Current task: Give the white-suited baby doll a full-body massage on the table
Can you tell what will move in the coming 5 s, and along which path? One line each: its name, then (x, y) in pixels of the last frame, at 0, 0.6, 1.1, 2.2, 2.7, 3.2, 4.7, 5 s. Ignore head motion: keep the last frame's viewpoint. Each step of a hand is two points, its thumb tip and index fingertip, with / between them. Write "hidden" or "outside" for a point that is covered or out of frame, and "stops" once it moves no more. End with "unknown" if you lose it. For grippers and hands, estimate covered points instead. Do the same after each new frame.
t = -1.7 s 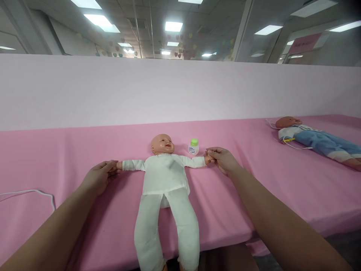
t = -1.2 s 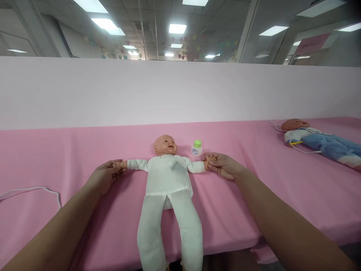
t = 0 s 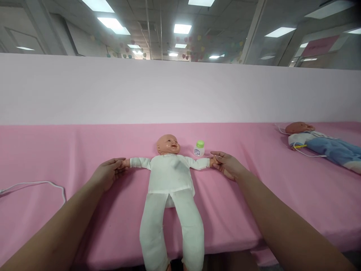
left hand: (123, 163)/(126, 160) (123, 161)/(126, 161) (123, 163)/(125, 158) (159, 177)/(167, 167) (141, 155)/(141, 152) (132, 154)/(131, 155) (136, 156)/(135, 156) (156, 167)/(157, 162)
right hand: (214, 156)/(211, 153) (211, 156)/(210, 158) (214, 156)/(211, 152) (180, 181)/(166, 176) (196, 152)/(196, 146) (204, 149)/(207, 146) (208, 152)/(213, 148) (190, 165)/(188, 155)

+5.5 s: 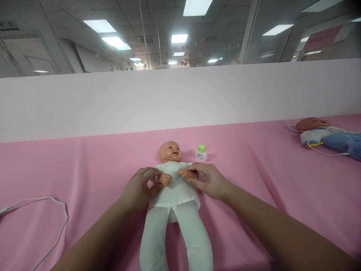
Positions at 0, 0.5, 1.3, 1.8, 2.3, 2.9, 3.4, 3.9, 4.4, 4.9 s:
left hand: (161, 182)/(162, 176) (133, 166)/(134, 171) (162, 182)/(166, 173) (147, 165)/(147, 167) (135, 166)/(135, 166) (160, 178)/(161, 170) (158, 173)/(156, 167) (134, 166)/(130, 166) (160, 182)/(162, 173) (155, 172)/(153, 167)
right hand: (189, 177)/(184, 172) (212, 160)/(214, 160) (189, 190)/(181, 196) (200, 158)/(204, 147) (213, 163)/(216, 161) (191, 174)/(185, 166) (190, 173)/(187, 164) unknown

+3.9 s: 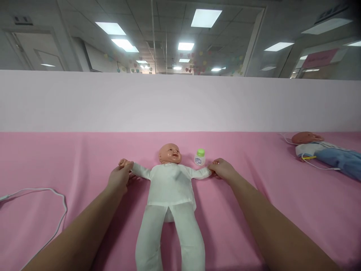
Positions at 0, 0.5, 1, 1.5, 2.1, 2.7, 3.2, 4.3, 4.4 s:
left hand: (134, 164)/(131, 165) (159, 182)/(162, 174) (155, 171)/(153, 167) (135, 166)/(135, 165) (153, 171)/(151, 161) (156, 171)/(156, 169) (136, 164)/(133, 166) (149, 166)/(147, 165) (138, 161)/(135, 161)

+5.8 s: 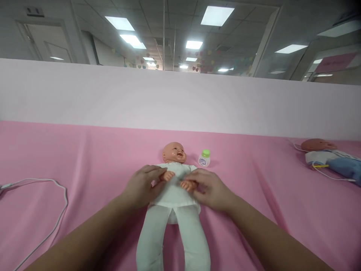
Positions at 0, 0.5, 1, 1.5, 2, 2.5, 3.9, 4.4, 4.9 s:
left hand: (164, 179)/(168, 172) (138, 160)/(136, 162) (152, 162)/(151, 159) (165, 177)/(170, 171) (142, 161)/(140, 162) (147, 161)/(144, 159) (126, 178)/(119, 165) unknown
right hand: (194, 187)/(184, 180) (216, 169)/(219, 168) (209, 161)/(213, 152) (189, 190)/(181, 191) (213, 159)/(215, 156) (211, 159)/(215, 152) (212, 164)/(212, 164) (211, 166)/(211, 166) (214, 161)/(215, 158)

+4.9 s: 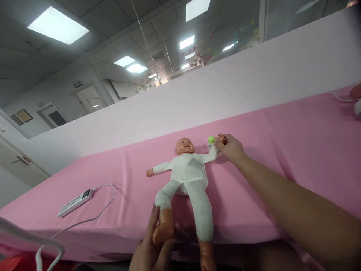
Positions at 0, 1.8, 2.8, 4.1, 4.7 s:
right hand: (216, 144)/(218, 141) (206, 143)/(209, 135) (216, 139)/(218, 133) (198, 157)/(194, 153) unknown

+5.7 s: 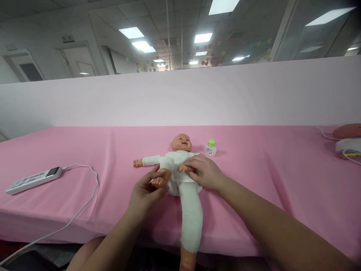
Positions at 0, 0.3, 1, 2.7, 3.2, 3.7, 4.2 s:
left hand: (168, 187)/(164, 174) (158, 225)/(152, 210) (152, 215)/(148, 202) unknown
right hand: (188, 170)/(182, 167) (214, 146)/(217, 139) (212, 150)/(215, 139) (205, 152)/(207, 141) (190, 169)/(186, 166) (218, 150)/(226, 144) (217, 149)/(226, 141)

